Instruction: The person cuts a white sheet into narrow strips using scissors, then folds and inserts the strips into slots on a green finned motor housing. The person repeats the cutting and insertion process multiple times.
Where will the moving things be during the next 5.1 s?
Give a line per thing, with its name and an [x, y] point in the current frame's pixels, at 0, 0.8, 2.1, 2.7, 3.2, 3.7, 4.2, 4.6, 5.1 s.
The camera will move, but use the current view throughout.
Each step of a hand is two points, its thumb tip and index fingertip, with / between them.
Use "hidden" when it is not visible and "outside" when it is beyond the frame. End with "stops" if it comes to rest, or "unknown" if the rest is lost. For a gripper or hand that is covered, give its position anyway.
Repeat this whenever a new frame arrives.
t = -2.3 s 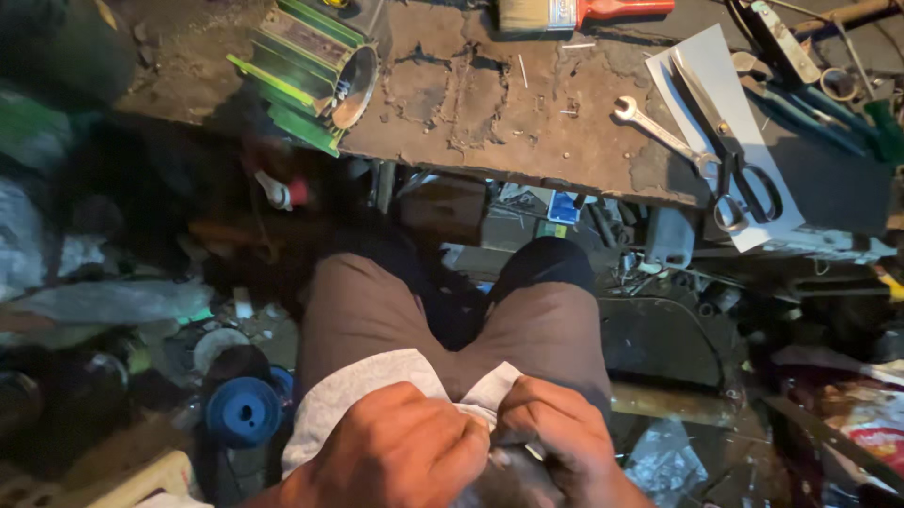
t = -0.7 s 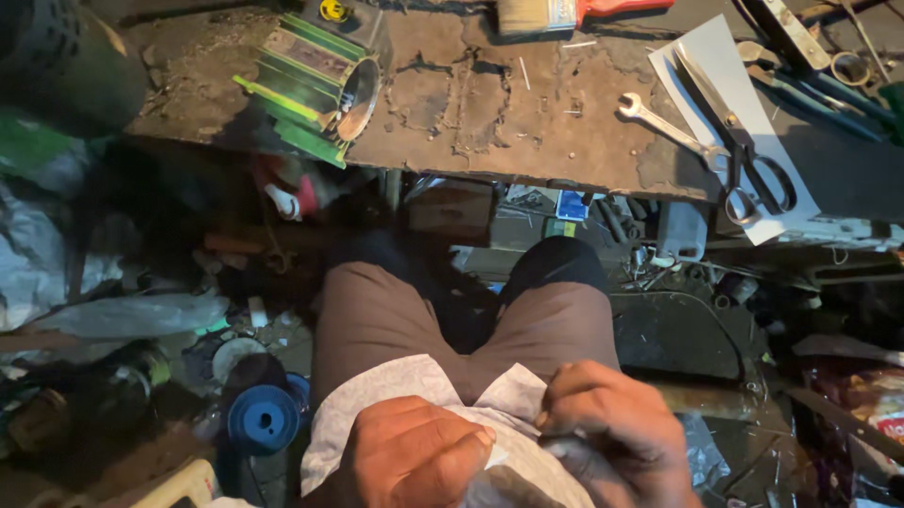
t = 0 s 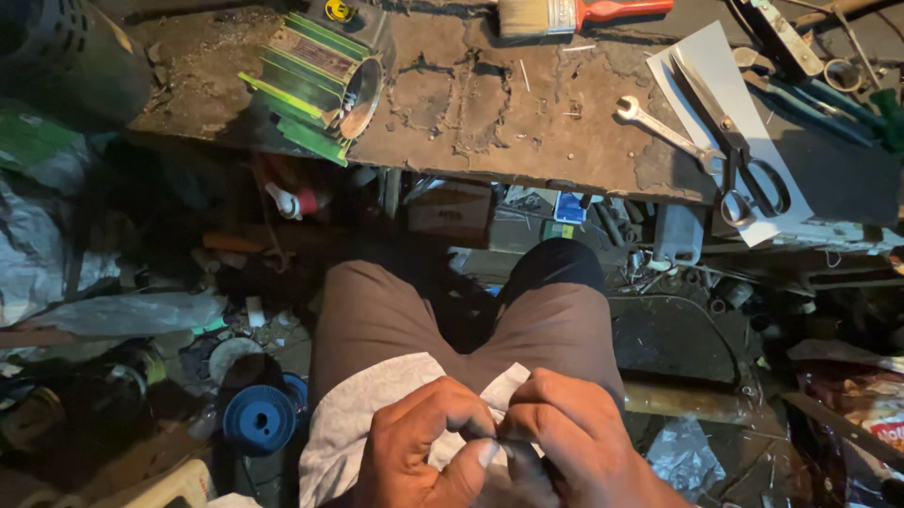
small folded white strip: [499, 443] [505, 417] [458, 435] [462, 440] [455, 428] [451, 429] [461, 465] hidden hidden
left hand: [490, 452]/[479, 433] [490, 438]/[489, 416] [441, 457]/[438, 441] [444, 457]/[443, 444] [436, 446]/[438, 434] [422, 446]/[419, 446] [456, 470]/[446, 459] [458, 505]/[455, 481] [457, 499]/[457, 485]
right hand: [505, 446]/[516, 420] [530, 422]/[540, 413] [476, 450]/[479, 436] [481, 438]/[483, 435] [466, 437]/[481, 427] [463, 447]/[467, 439] [466, 476]/[471, 461] outside/[497, 479] outside/[502, 495]

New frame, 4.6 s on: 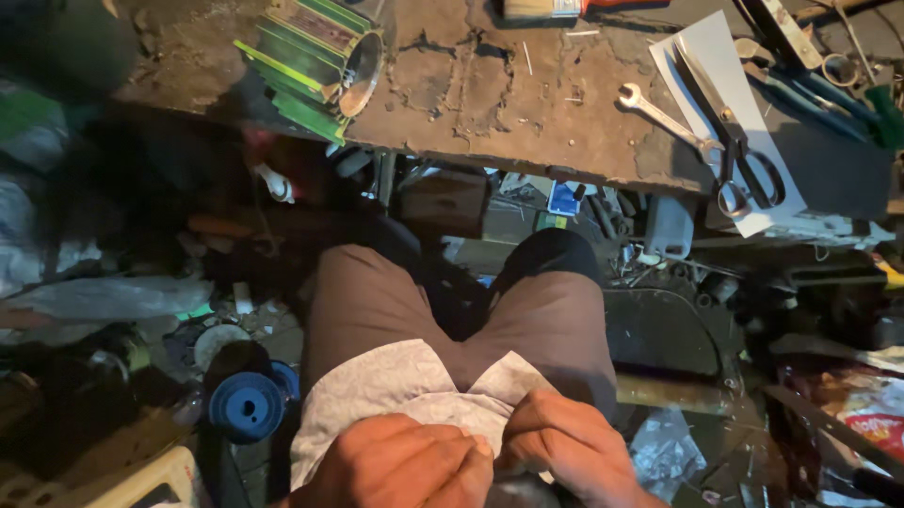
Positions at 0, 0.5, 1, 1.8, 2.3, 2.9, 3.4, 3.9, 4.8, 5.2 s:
small folded white strip: hidden hidden hidden [474, 421] [491, 432] [481, 432] [474, 429] [503, 405] [605, 167] [633, 103]
silver wrench: [671, 124] [671, 124] [671, 124] [671, 124] [671, 124] [671, 124] [671, 124] [671, 124] [671, 124] [682, 89]
left hand: [470, 476]/[468, 453] [470, 471]/[471, 456] [477, 477]/[474, 454] [452, 454]/[462, 431] [452, 459]/[456, 437] [454, 440]/[466, 423] [468, 436]/[472, 414] [488, 417]/[481, 405] [654, 112]/[649, 113] [629, 140]/[630, 118]
right hand: [514, 496]/[509, 451] [523, 500]/[516, 466] [502, 489]/[511, 445] [482, 451]/[496, 431] [525, 452]/[527, 440] [498, 442]/[509, 415] [493, 423]/[506, 406] [509, 412]/[526, 402] [698, 100]/[697, 86] [703, 91]/[704, 63]

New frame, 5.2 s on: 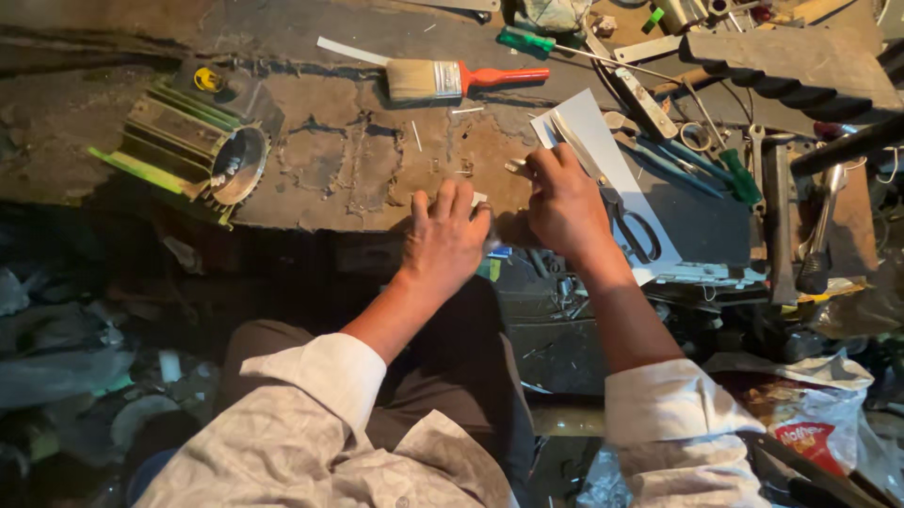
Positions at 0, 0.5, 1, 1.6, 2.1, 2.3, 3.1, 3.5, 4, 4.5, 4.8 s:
small folded white strip: [479, 200] [441, 205] [429, 199] [438, 206] [441, 206] [445, 207] [482, 205] [486, 209] [480, 203] [473, 201] [462, 197]
silver wrench: [534, 178] [484, 207] [477, 211] [469, 217] [473, 210] [484, 205] [541, 178] [541, 175] [538, 173] [523, 181] [487, 199]
left hand: [479, 235]/[479, 214] [444, 252]/[445, 211] [436, 248]/[439, 211] [434, 262]/[438, 213] [443, 254]/[446, 213] [454, 241]/[452, 222] [473, 195]/[461, 184] [482, 213]/[483, 194] [490, 242]/[485, 213] [489, 264]/[483, 213] [470, 257]/[471, 207]
right hand: [535, 192]/[530, 168] [458, 210]/[475, 202] [452, 207]/[469, 203] [453, 219]/[466, 213] [462, 210]/[481, 207] [468, 203]/[487, 201] [529, 178]/[545, 196] [527, 176]/[544, 194] [524, 176]/[539, 190] [512, 187]/[526, 188] [480, 203]/[498, 199]

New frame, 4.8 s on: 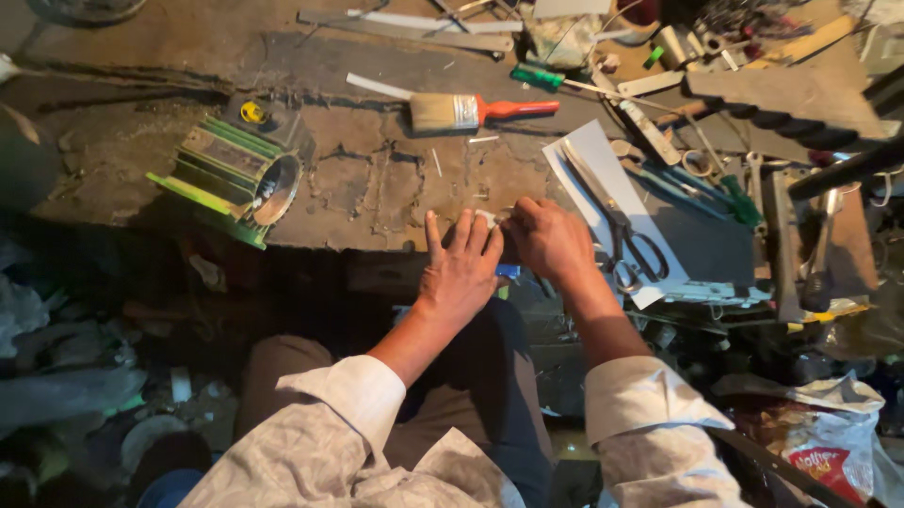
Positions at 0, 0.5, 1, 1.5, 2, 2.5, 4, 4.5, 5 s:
small folded white strip: [487, 219] [475, 217] [474, 221] [477, 224] [475, 283] [471, 360] [266, 225] hidden hidden
silver wrench: [510, 220] [510, 219] [510, 218] [510, 216] [541, 206] [560, 213] stops
left hand: [494, 273]/[496, 228] [484, 266]/[487, 222] [479, 284]/[474, 229] [487, 280]/[483, 236] [519, 233]/[514, 233] [464, 361]/[459, 365] [225, 121]/[203, 74] [214, 100]/[194, 55] [213, 101]/[190, 57]
right hand: [505, 224]/[520, 220] [494, 215]/[510, 212] [489, 233]/[499, 228] [499, 229]/[514, 226] [550, 222]/[572, 191] [483, 368]/[478, 357] [279, 242]/[278, 226] [230, 181]/[240, 177] [227, 188]/[230, 186]

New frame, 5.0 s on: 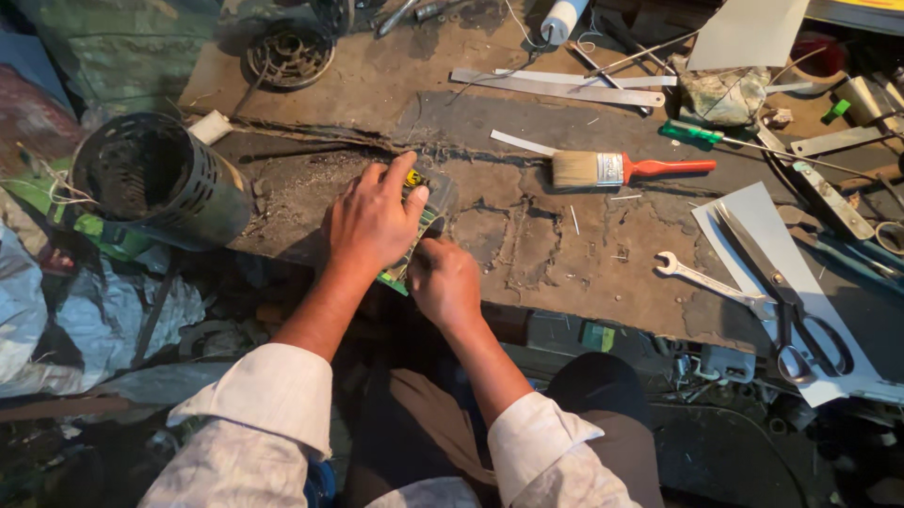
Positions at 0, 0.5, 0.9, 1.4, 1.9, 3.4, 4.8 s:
left hand: [423, 190]/[409, 152] [424, 190]/[411, 150] [426, 190]/[412, 149] [425, 189]/[411, 150] [424, 185]/[410, 147] [443, 180]/[431, 144] [411, 202]/[416, 205]
right hand: [417, 262]/[420, 260] [415, 258]/[421, 256] [419, 257]/[427, 256] [419, 265]/[426, 246] [417, 261]/[430, 240] [441, 244]/[451, 236] [477, 241]/[490, 230]

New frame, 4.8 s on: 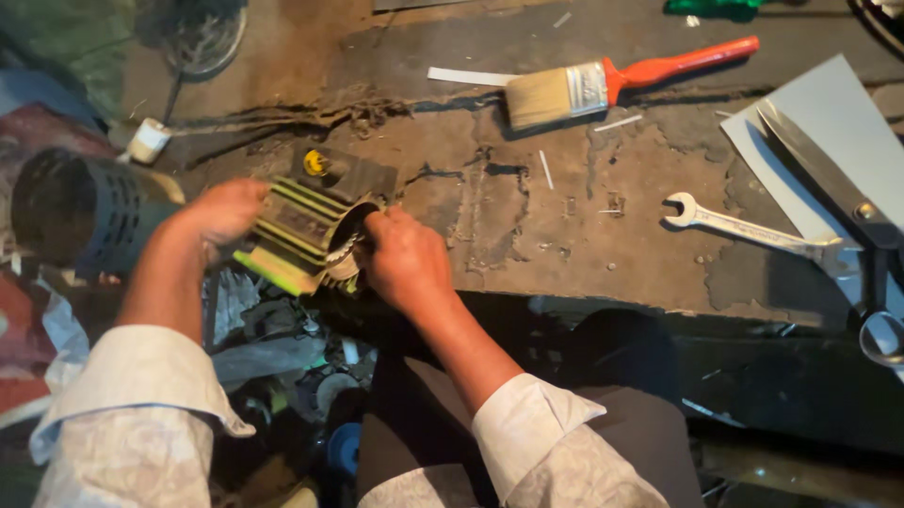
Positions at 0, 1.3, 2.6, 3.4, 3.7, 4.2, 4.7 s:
long white sheet: [856, 148] [856, 148] [856, 148] [856, 148] [856, 148] [832, 144] [833, 144]
left hand: [287, 207]/[305, 205] [300, 442]/[311, 437] outside outside/[267, 497] [284, 505]/[277, 488] outside outside
right hand: [358, 249]/[372, 233] [246, 316]/[270, 300] [426, 470]/[440, 456] [463, 468]/[473, 460] outside/[735, 482] [857, 338]/outside [834, 298]/[883, 257]

